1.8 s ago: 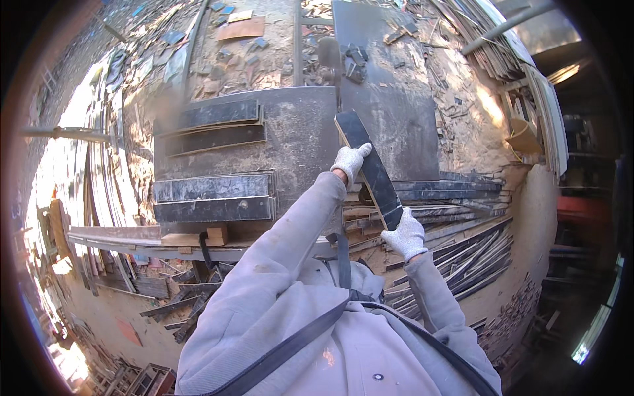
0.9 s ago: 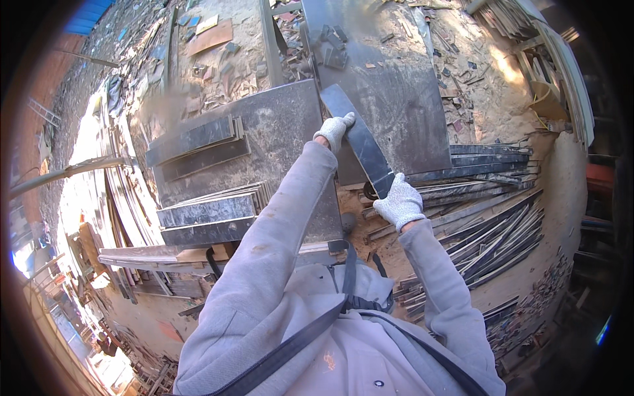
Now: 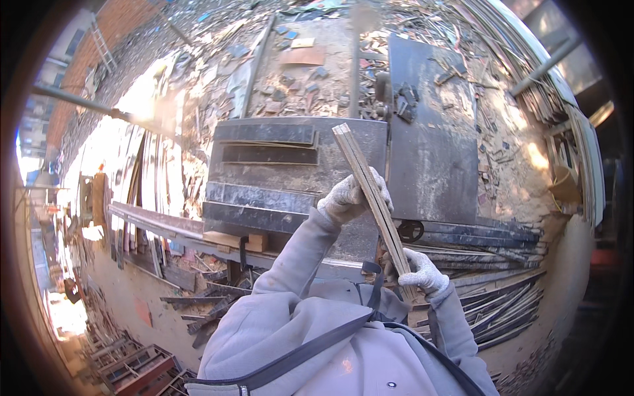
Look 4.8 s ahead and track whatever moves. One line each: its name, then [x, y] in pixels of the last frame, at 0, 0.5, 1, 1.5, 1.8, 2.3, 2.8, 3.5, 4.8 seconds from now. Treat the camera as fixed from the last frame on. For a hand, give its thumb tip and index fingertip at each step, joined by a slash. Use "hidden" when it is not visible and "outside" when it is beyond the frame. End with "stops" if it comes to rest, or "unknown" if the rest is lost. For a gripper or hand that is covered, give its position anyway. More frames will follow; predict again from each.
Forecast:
bundle of black plywood strips: [378, 208] [368, 200] [413, 204] [418, 192] [413, 182] [412, 177] [397, 184] [252, 207] [253, 202]
left hand: [354, 194]/[377, 182] [361, 177]/[372, 171] [414, 178]/[419, 181] [412, 168]/[407, 177] [406, 162]/[397, 172] [404, 157]/[395, 167] [392, 178]/[381, 177] [248, 208]/[246, 220] [240, 228]/[240, 234]
right hand: [399, 282]/[387, 258] [387, 266]/[403, 241] [408, 268]/[425, 254] [414, 245]/[430, 235] [411, 234]/[429, 223] [410, 228]/[427, 218] [407, 244]/[420, 223] [284, 199]/[287, 185] [297, 164]/[296, 155]

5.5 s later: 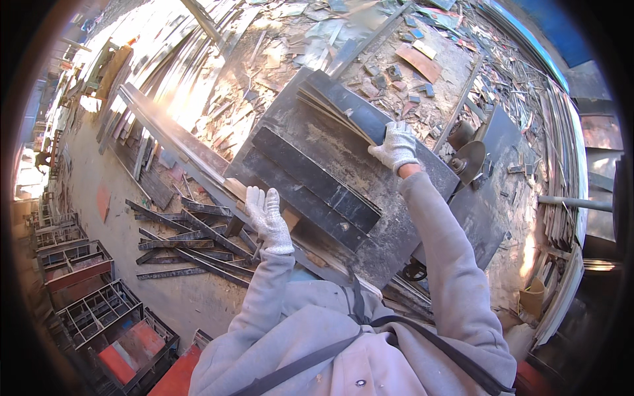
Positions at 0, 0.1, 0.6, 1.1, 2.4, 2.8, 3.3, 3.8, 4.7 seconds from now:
bundle of black plywood strips: [347, 109] [349, 123] [413, 235] [452, 286] [459, 294] [467, 305] [454, 267] [450, 240] [465, 266]
left hand: [271, 192]/[251, 187] [284, 180]/[263, 172] [420, 164]/[433, 182] [469, 244]/[469, 253] [468, 277]/[470, 267] [461, 322]/[473, 304] [452, 249]/[444, 251] [443, 220]/[433, 218] [457, 214]/[452, 227]
right hand: [372, 148]/[389, 130] [366, 171]/[387, 154] [456, 278]/[442, 257] [400, 331]/[430, 307] [401, 332]/[426, 308] [405, 324]/[425, 317] [418, 306]/[434, 303] [427, 281]/[443, 278] [428, 295]/[427, 285]

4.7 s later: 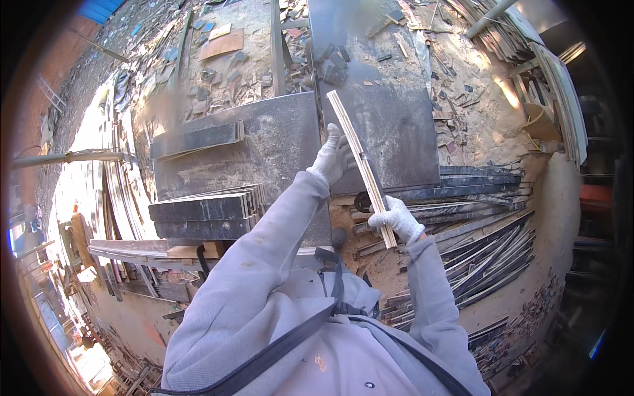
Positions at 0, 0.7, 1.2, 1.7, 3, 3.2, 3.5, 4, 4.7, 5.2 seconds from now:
bundle of black plywood strips: [364, 168] [363, 162] [362, 155] [364, 150] [197, 211] stops
bundle of black plywood strips: [195, 140] [195, 140] [195, 140] [195, 140] [191, 138] [192, 151] [207, 186] [300, 196] [347, 217] [331, 214]
left hand: [331, 125]/[356, 136] [350, 128]/[351, 139] [351, 120]/[352, 133] [356, 114]/[348, 129] [195, 220]/[201, 229] [179, 222]/[167, 240] [197, 158]/[200, 154] [309, 187]/[291, 159] [375, 237]/[366, 199] [338, 207]/[349, 179]
right hand: [370, 222]/[371, 211] [380, 222]/[397, 203] [381, 215]/[398, 196] [373, 213]/[395, 197] [234, 140]/[228, 115] [229, 162]/[235, 140] [284, 236]/[282, 200] [348, 260]/[381, 231] [348, 275]/[369, 237] [343, 283]/[373, 240]

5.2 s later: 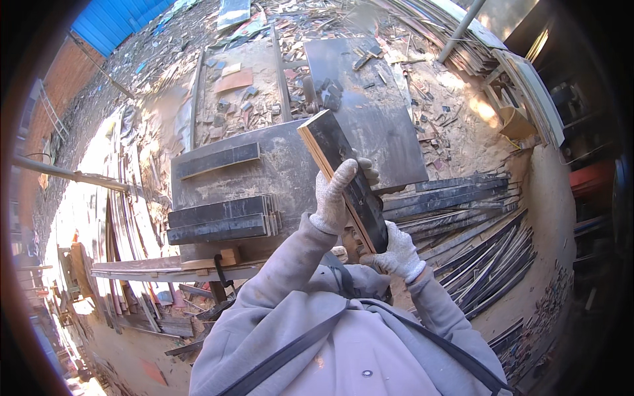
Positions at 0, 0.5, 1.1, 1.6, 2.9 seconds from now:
bundle of black plywood strips: [347, 181] [358, 186] [358, 182] [365, 177] [356, 167]
left hand: [353, 165]/[357, 155] [372, 181]/[371, 164] [362, 164]/[369, 159] [360, 162]/[359, 173] [338, 133]/[348, 145]
right hand: [360, 261]/[379, 223] [360, 262]/[377, 225] [366, 255]/[384, 229] [377, 225]/[394, 210] [360, 198]/[369, 190]

